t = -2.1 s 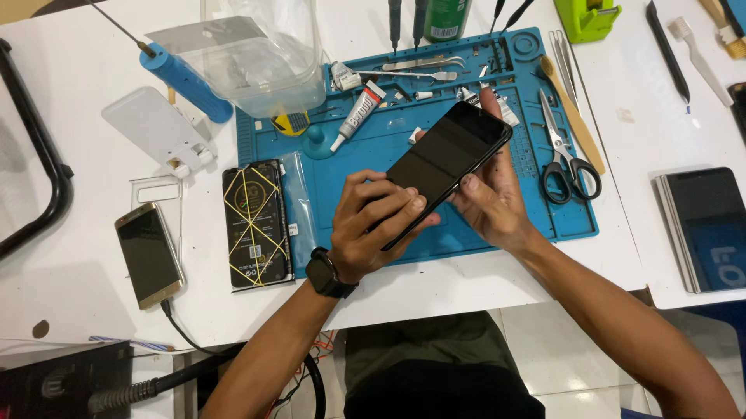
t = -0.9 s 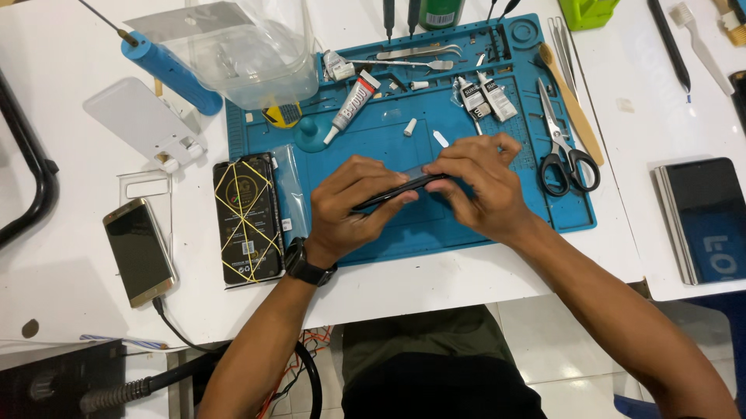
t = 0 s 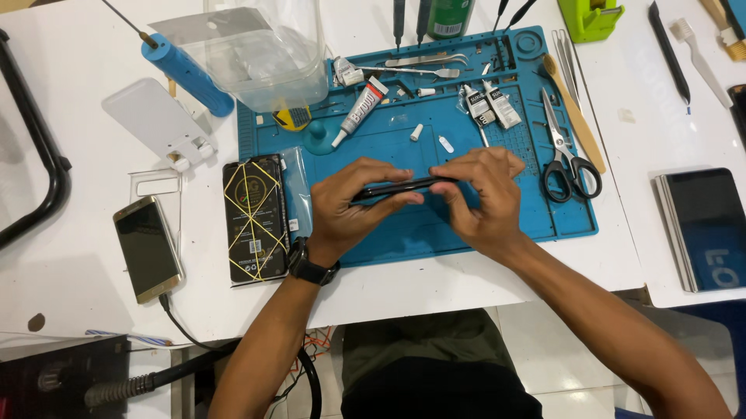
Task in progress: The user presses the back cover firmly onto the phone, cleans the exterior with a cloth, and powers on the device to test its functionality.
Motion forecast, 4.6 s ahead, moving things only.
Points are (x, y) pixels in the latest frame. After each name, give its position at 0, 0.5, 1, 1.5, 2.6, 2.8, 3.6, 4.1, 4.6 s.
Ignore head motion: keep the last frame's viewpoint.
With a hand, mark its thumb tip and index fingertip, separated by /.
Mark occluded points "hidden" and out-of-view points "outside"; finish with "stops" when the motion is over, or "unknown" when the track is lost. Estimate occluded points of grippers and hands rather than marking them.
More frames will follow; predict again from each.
black Vivo smartphone: (422, 183) (429, 191) (411, 186) (436, 187) (420, 194) (428, 199) (439, 189) (438, 184) (421, 195)
left hand: (420, 202)/(409, 178) (426, 226)/(417, 214) (395, 205)/(387, 182) (425, 218)/(414, 187) (430, 214)/(425, 193) (437, 214)/(435, 193) (454, 198)/(448, 172) (458, 231)/(433, 155) (442, 224)/(428, 149)
right hand: (433, 190)/(434, 178) (443, 215)/(449, 194) (442, 186)/(431, 179) (487, 175)/(458, 166) (433, 207)/(419, 176) (445, 194)/(430, 184) (479, 165)/(444, 169) (502, 145)/(463, 151) (468, 142)/(450, 158)

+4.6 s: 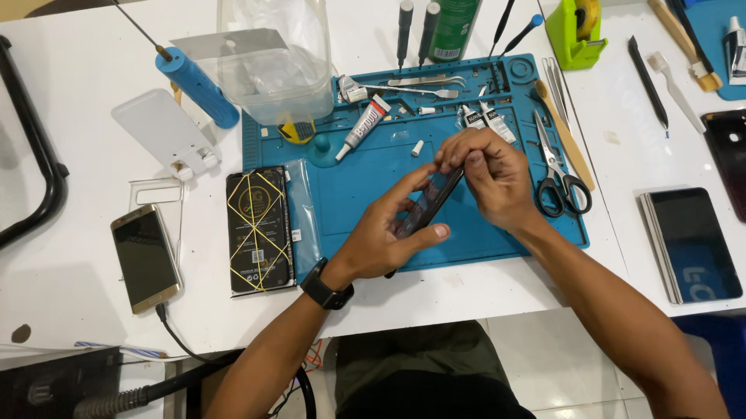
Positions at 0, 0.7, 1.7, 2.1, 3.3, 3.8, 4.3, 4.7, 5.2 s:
black Vivo smartphone: (427, 206) (419, 195) (412, 195) (412, 194) (419, 199) (409, 190) (401, 207) (390, 206) (396, 196)
left hand: (447, 234)/(433, 163) (407, 207)/(434, 173) (382, 208)/(399, 191) (386, 206)/(400, 193) (412, 208)/(415, 196) (369, 189)/(392, 172) (346, 192)/(369, 186) (348, 178)/(373, 181) (356, 141)/(379, 163)
right hand: (473, 156)/(455, 171) (476, 135)/(454, 145) (421, 206)/(424, 195) (404, 216)/(413, 185) (421, 205)/(419, 199) (409, 201)/(417, 190) (398, 226)/(406, 203) (384, 233)/(412, 237) (394, 238)/(425, 231)

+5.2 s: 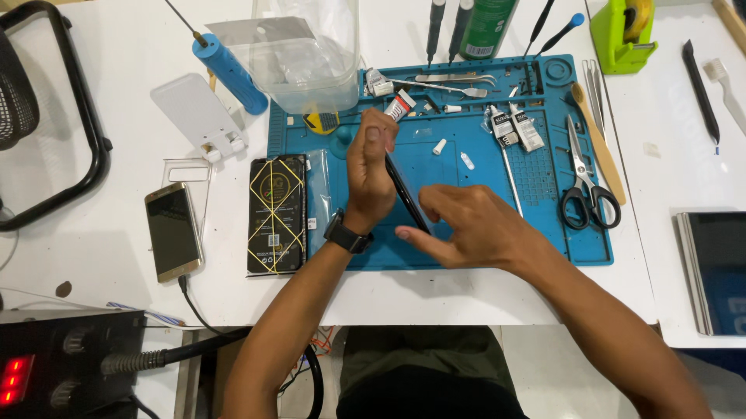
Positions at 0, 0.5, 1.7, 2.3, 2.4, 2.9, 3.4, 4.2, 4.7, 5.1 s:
black Vivo smartphone: (407, 193) (404, 192) (396, 203) (420, 178) (423, 170) (437, 172) (440, 194) (446, 159) (395, 109) (401, 111)
left hand: (370, 136)/(392, 158) (361, 136)/(389, 155) (353, 178)/(400, 192) (410, 167)/(379, 114) (416, 171)/(377, 118) (427, 189)/(422, 152) (402, 157)/(415, 141) (407, 168)/(424, 159) (368, 156)/(377, 136) (382, 148)/(387, 123)
right hand: (402, 235)/(433, 230) (416, 233)/(445, 251) (389, 213)/(419, 218) (449, 165)/(447, 179) (458, 155)/(440, 136) (475, 147)/(453, 143) (467, 126)/(452, 133) (499, 104)/(477, 103) (423, 172)/(421, 157) (448, 150)/(427, 139)

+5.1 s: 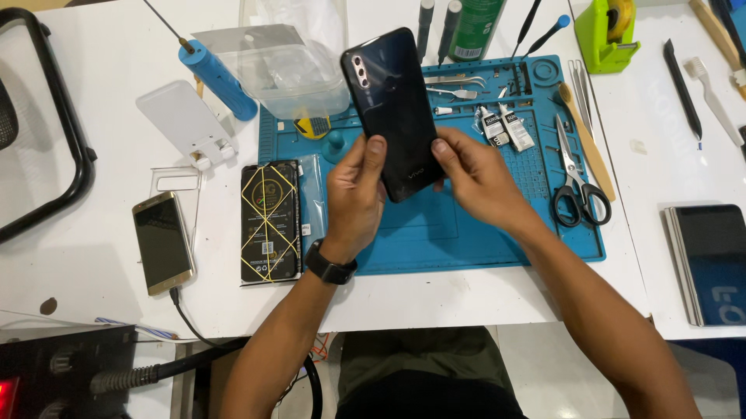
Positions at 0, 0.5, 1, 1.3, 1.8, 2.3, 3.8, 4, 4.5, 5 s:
black Vivo smartphone: (394, 114) (411, 131) (420, 140) (423, 138) (402, 163) (388, 163) (375, 165) (382, 166) (391, 174) (395, 179)
left hand: (375, 151)/(380, 126) (411, 172)/(406, 130) (426, 179)/(410, 132) (424, 176)/(414, 132) (398, 170)/(382, 126) (398, 168)/(365, 142) (390, 145)/(367, 130) (407, 156)/(371, 135) (401, 155)/(394, 137) (409, 160)/(403, 139)
right hand: (442, 152)/(420, 142) (413, 192)/(428, 109) (447, 163)/(427, 111) (448, 156)/(431, 110) (407, 189)/(399, 151) (415, 182)/(419, 169) (401, 213)/(411, 219) (405, 203)/(417, 219) (411, 208)/(408, 222) (406, 217)/(422, 227)

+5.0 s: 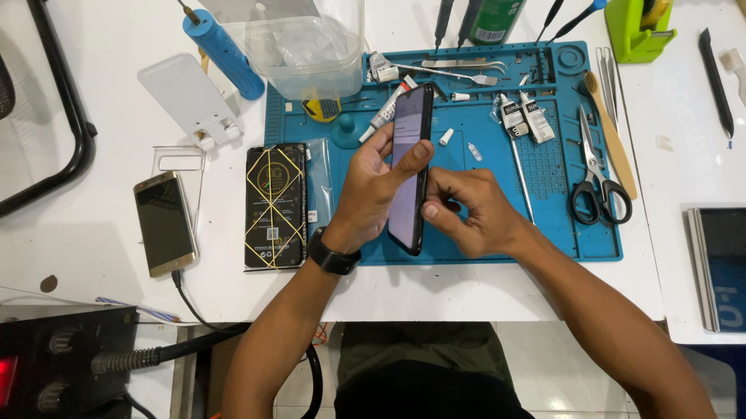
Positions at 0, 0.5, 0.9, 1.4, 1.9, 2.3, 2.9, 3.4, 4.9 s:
black Vivo smartphone: (410, 168) (400, 156) (413, 162) (424, 169) (424, 173) (416, 165) (417, 168) (419, 169) (428, 176)
left hand: (427, 148)/(419, 125) (428, 154)/(389, 119) (419, 147)/(401, 115) (432, 157)/(413, 117) (421, 150)/(417, 120) (420, 150)/(401, 113) (418, 150)/(412, 112) (421, 151)/(416, 116) (456, 233)/(432, 125)
right hand: (420, 209)/(435, 220) (420, 189)/(450, 220) (427, 180)/(456, 213) (439, 169)/(467, 203) (436, 200)/(462, 208) (432, 188)/(461, 218) (444, 179)/(438, 196) (452, 172)/(432, 188) (448, 186)/(438, 190)

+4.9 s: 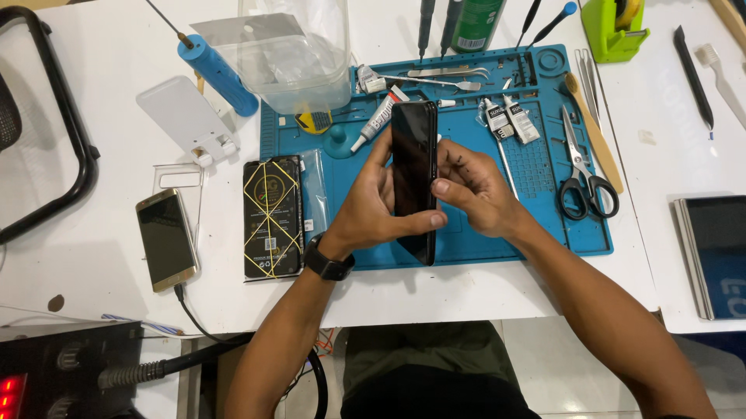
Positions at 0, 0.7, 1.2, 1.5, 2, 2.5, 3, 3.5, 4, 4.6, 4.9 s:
black Vivo smartphone: (415, 179) (391, 153) (379, 148) (382, 142) (385, 135) (386, 134) (393, 170) (416, 192) (422, 193) (426, 198) (426, 198)
left hand: (444, 233)/(416, 131) (424, 174)/(379, 114) (412, 160)/(361, 122) (382, 148)/(353, 115) (363, 148)/(347, 102) (381, 145)/(346, 101) (409, 172)/(391, 127) (403, 169)/(465, 178) (436, 195)/(457, 205) (444, 199)/(460, 215) (446, 200)/(459, 217)
right hand: (434, 188)/(426, 193) (416, 192)/(442, 214) (419, 188)/(431, 210) (421, 197)/(404, 156) (416, 207)/(403, 141) (419, 199)/(402, 141) (443, 184)/(415, 153) (451, 149)/(444, 131) (450, 149)/(440, 126) (454, 137)/(440, 135) (445, 144)/(440, 144)

